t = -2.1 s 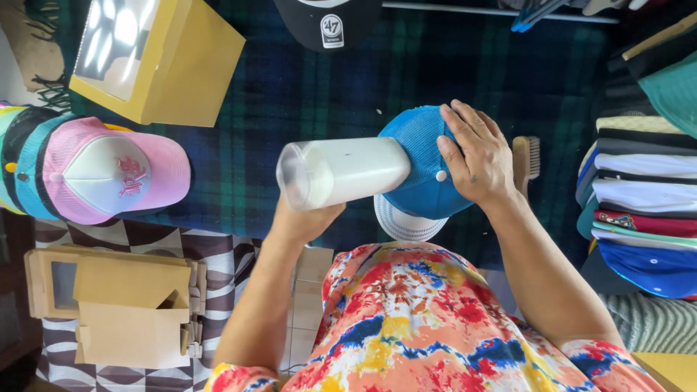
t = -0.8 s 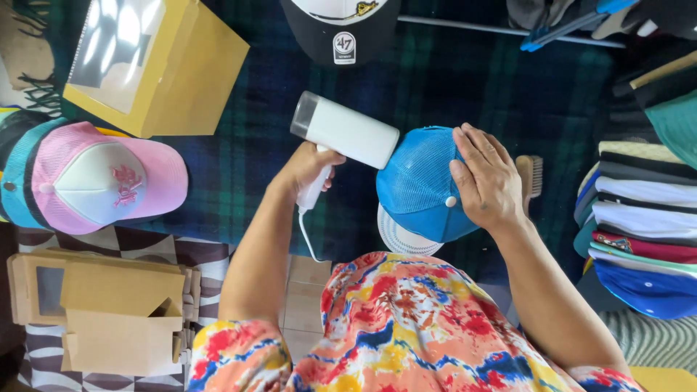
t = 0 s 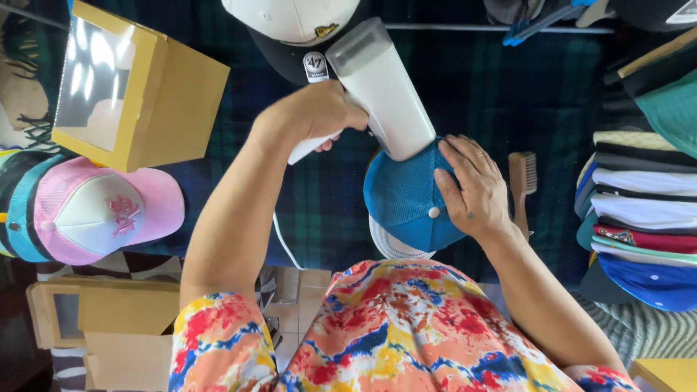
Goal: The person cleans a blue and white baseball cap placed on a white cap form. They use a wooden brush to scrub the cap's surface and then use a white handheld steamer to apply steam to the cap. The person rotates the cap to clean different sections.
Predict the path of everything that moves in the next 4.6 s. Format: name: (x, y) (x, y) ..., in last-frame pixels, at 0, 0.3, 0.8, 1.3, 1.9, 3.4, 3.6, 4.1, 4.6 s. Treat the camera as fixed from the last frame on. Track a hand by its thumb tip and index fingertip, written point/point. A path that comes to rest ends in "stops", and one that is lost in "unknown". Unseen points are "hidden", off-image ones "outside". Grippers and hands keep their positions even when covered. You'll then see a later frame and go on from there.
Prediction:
white handheld steamer: (381, 89) (356, 119) (435, 152) (418, 189) (483, 144) (467, 77) (461, 118) (385, 87) (324, 171)
left hand: (370, 128)/(348, 124) (358, 165)/(328, 161) (405, 198)/(378, 170) (387, 227)/(359, 206) (426, 175)/(415, 156) (423, 114)/(420, 99) (409, 149)/(395, 143) (365, 132)/(350, 127) (329, 195)/(325, 200)
right hand: (434, 169)/(440, 143) (445, 166)/(448, 141) (459, 163)/(456, 145) (459, 152)/(447, 140) (481, 147)/(464, 143) (432, 224)/(438, 228) (430, 226)/(435, 227) (429, 223)/(438, 224) (429, 222)/(441, 190)

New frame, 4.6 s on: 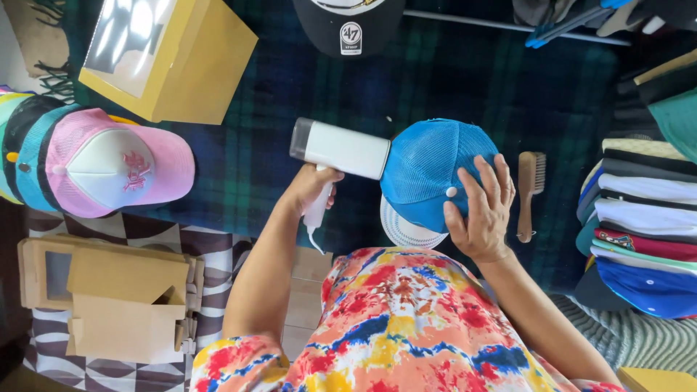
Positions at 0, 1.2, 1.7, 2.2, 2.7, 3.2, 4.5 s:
white handheld steamer: (340, 150) (379, 162) (332, 166) (334, 161) (503, 226) (580, 205) (525, 87)
left hand: (343, 174)/(337, 180) (376, 192)/(353, 175) (336, 194)/(329, 193) (333, 190)/(329, 187) (489, 320)/(481, 228) (454, 195)/(432, 155) (464, 184)/(428, 138)
right hand: (445, 202)/(459, 172) (430, 201)/(467, 157) (434, 200)/(469, 154) (435, 202)/(473, 158) (434, 282)/(454, 238) (579, 255)/(573, 261) (535, 143)/(541, 109)

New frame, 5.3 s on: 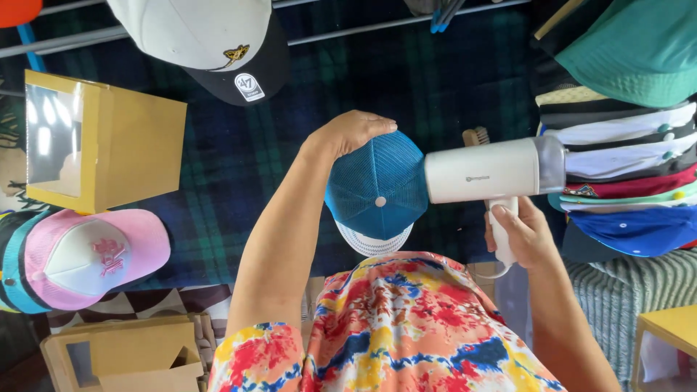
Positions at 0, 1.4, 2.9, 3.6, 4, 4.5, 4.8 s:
white handheld steamer: (493, 171) (455, 181) (436, 141) (456, 96) (488, 182) (491, 197) (438, 169)
left hand: (396, 123)/(394, 127) (409, 126)/(388, 126) (394, 210)/(349, 182) (395, 192)/(379, 162) (394, 194)/(377, 162) (393, 194)/(374, 163) (391, 196)/(370, 164)
right hand: (496, 208)/(486, 195) (470, 227)/(480, 201) (448, 196)/(461, 162) (477, 125)/(475, 128) (486, 214)/(482, 207) (491, 239)/(507, 236) (445, 208)/(462, 192)

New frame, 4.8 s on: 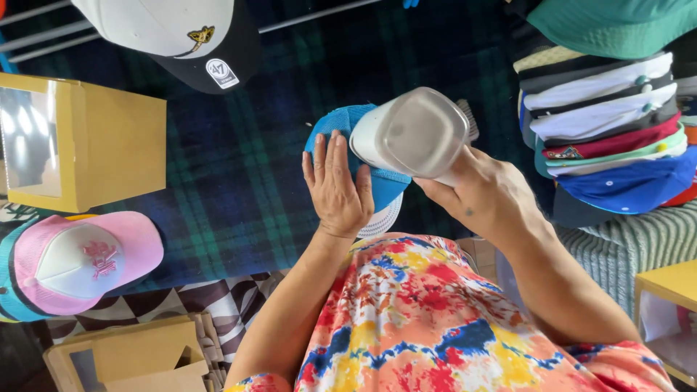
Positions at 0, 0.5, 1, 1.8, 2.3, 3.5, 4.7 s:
white handheld steamer: (408, 135) (414, 120) (468, 126) (473, 132) (452, 102) (484, 168) (450, 215)
left hand: (367, 169)/(342, 138) (365, 165)/(342, 136) (362, 164)/(341, 134) (364, 163)/(340, 132) (362, 165)/(335, 135) (362, 108)/(359, 99) (373, 105)/(364, 98)
right hand: (418, 173)/(435, 156) (417, 163)/(439, 147) (468, 161)/(467, 161) (479, 164)/(474, 158) (469, 127)/(466, 134) (485, 206)/(484, 196) (438, 224)/(442, 215)

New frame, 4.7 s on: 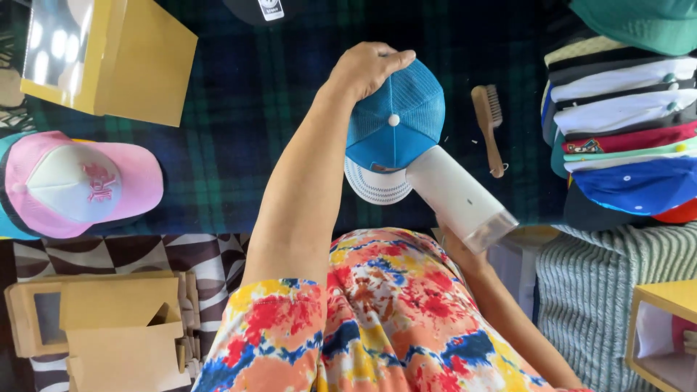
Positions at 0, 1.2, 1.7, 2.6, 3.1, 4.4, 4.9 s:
white handheld steamer: (460, 198) (384, 139) (346, 202) (337, 200) (374, 171) (324, 192) (320, 191)
left hand: (412, 54)/(399, 57) (445, 216)/(432, 178) (336, 244)/(332, 205) (336, 213)/(326, 209) (368, 211)/(346, 182) (354, 207)/(353, 204) (348, 204)/(346, 199)
right hand: (445, 208)/(453, 196) (385, 215)/(406, 185) (356, 79)/(351, 59) stops

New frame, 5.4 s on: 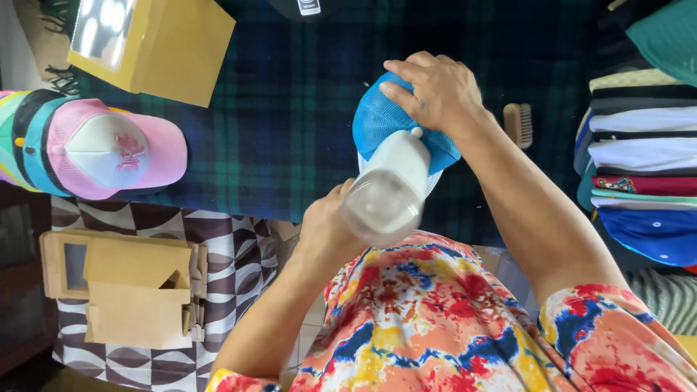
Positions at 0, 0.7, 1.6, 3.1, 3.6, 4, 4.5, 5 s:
white handheld steamer: (389, 188) (340, 199) (416, 194) (434, 231) (412, 228) (412, 230) (477, 215) (349, 203)
left hand: (384, 226)/(362, 202) (358, 201)/(341, 171) (432, 237)/(419, 211) (451, 73)/(439, 59) (453, 76)/(447, 58) (453, 77)/(444, 62) (369, 186)/(379, 185) (365, 189)/(377, 190)
right hand: (386, 84)/(389, 63) (389, 88)/(391, 65) (409, 264)/(427, 223) (445, 255)/(456, 230) (447, 242)/(437, 233) (431, 243)/(436, 229) (452, 259)/(467, 231) (366, 230)/(383, 211)

